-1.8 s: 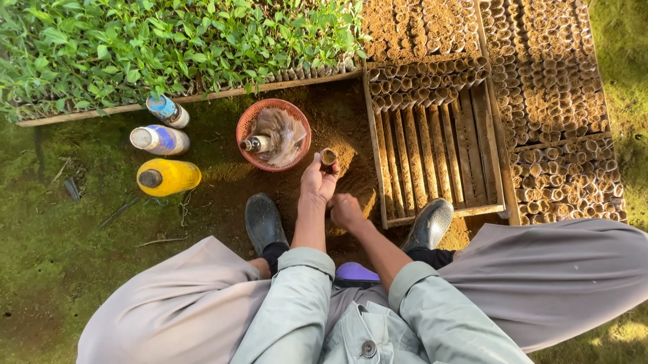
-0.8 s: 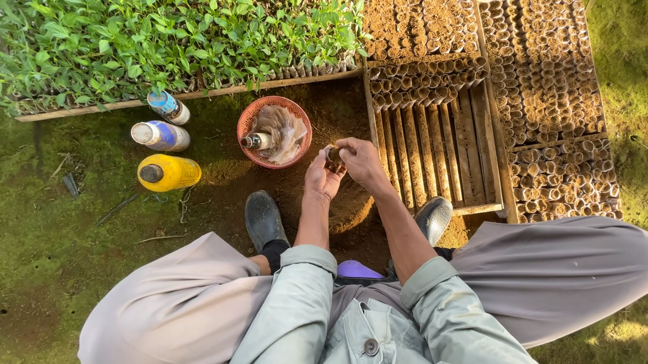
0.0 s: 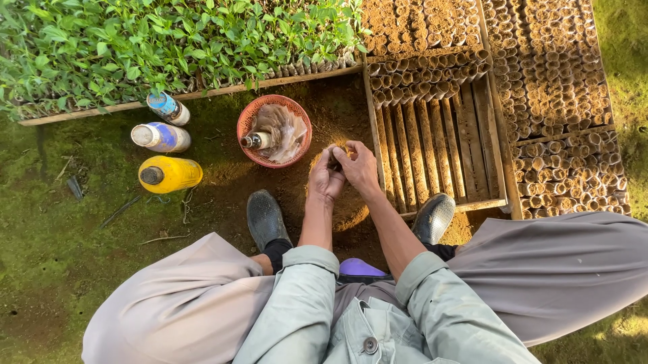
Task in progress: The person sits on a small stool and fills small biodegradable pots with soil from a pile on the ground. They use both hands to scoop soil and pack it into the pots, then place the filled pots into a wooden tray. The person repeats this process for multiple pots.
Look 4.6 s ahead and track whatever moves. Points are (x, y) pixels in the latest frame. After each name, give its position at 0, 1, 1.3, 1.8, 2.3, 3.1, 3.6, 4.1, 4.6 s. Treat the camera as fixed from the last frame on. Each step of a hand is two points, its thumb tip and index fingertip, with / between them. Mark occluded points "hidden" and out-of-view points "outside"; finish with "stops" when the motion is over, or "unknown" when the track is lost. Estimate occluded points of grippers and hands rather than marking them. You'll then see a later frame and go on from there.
small soil-filled seedling pot: (335, 160) (361, 159) (401, 150) (476, 100) (481, 91) (481, 90) hidden hidden hidden
left hand: (325, 149)/(333, 145) (352, 151)/(354, 144) (392, 138)/(388, 137) (470, 86)/(469, 102) (481, 85)/(469, 89) (470, 108)/(450, 101) (376, 147)/(377, 143) (325, 170)/(326, 166) (297, 156)/(304, 158)
right hand: (335, 150)/(347, 145) (360, 152)/(360, 146) (405, 139)/(405, 134) (477, 97)/(477, 92) (479, 87)/(479, 84) (477, 86)/(482, 81) (412, 132)/(414, 127) (345, 164)/(343, 162) (330, 165)/(333, 166)

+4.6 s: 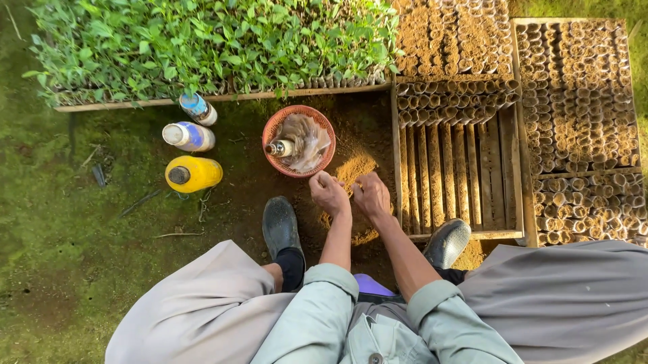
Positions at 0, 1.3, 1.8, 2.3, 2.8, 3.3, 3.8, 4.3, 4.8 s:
small translucent seedling pot sleeve: hidden (317, 146) (362, 159) (375, 176) (388, 181) (389, 181) (383, 182) (375, 181) (376, 181)
left hand: (323, 173)/(330, 176) (296, 166)/(295, 164) (352, 157)/(352, 159) (366, 171)/(366, 171) (366, 181)/(367, 181) (382, 191)/(379, 176) (378, 187)/(375, 185) (372, 185)/(372, 187) (368, 181)/(369, 185)
right hand: (354, 185)/(356, 185) (313, 145)/(313, 143) (366, 164)/(367, 167) (385, 180)/(382, 181) (387, 183)/(388, 186) (390, 181)/(388, 182) (389, 184)/(387, 184) (380, 183)/(383, 183) (377, 184)/(377, 187)

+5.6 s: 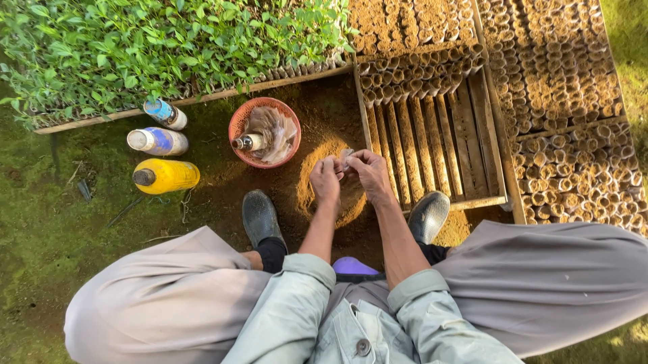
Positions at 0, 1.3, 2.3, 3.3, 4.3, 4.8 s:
small translucent seedling pot sleeve: (345, 159) (341, 166) (341, 167) (328, 166) stops
left hand: (332, 160)/(337, 162) (333, 156)/(336, 157) (339, 157)/(339, 162) (312, 153)/(324, 156) (310, 153)/(324, 153) (314, 154)/(326, 150)
right hand: (348, 158)/(348, 159) (343, 160)/(347, 161) (338, 166)/(339, 158) (329, 207)/(329, 193) (338, 159)/(337, 156) (338, 162)/(337, 158)

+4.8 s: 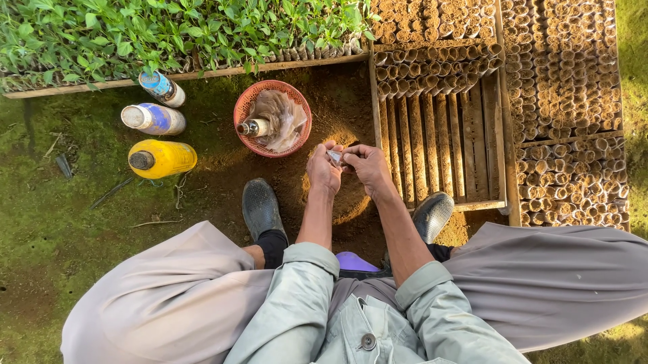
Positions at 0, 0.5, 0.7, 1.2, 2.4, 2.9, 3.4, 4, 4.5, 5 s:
small translucent seedling pot sleeve: (335, 157) (342, 158) (341, 158) (343, 157) stops
left hand: (316, 144)/(329, 142) (332, 148)/(339, 144) (329, 148)/(337, 146) (329, 147)/(337, 145) (328, 149)/(338, 148) (337, 150)/(345, 147) stops
right hand: (345, 156)/(344, 151) (350, 150)/(348, 148) (350, 152)/(349, 149) (353, 149)/(351, 146) (350, 165)/(343, 164) (355, 160)/(350, 155) (354, 161)/(350, 156) (360, 152)/(356, 147) (359, 151)/(355, 145) (358, 159)/(355, 155)

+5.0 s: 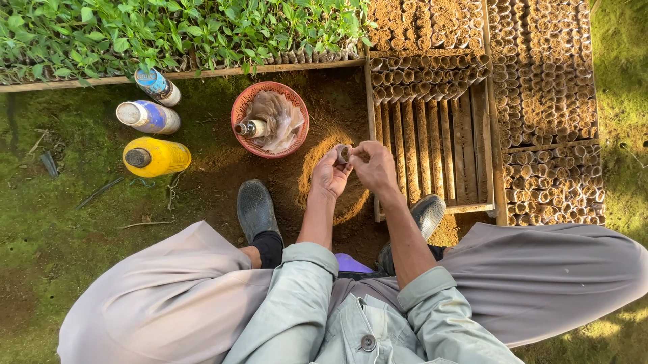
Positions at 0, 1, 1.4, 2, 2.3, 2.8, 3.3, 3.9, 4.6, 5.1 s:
right hand: (355, 157)/(352, 154) (338, 163)/(336, 159) (350, 171)/(355, 159) (360, 140)/(361, 141) (350, 141)/(349, 141) (348, 159)/(345, 154) (346, 155)/(346, 156) (328, 195)/(333, 184) (367, 152)/(365, 151) (356, 143)/(353, 140)

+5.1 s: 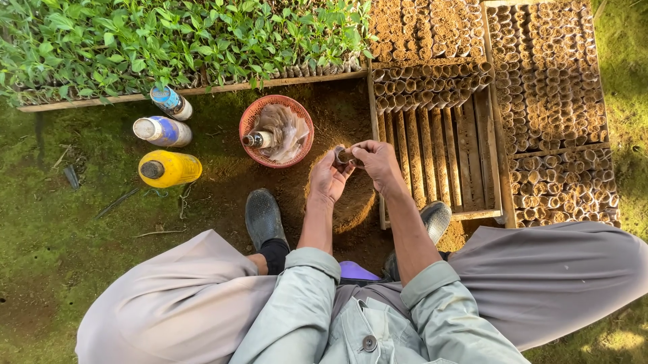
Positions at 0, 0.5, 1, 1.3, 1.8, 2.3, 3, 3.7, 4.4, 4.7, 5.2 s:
right hand: (354, 149)/(352, 147) (356, 147)/(352, 146) (355, 147)/(350, 146) (353, 150)/(349, 146) (346, 155)/(352, 146) (336, 196)/(340, 187) (358, 155)/(358, 149) (354, 151)/(343, 145) (354, 139)/(360, 133) (342, 187)/(347, 179) (342, 206)/(335, 204)

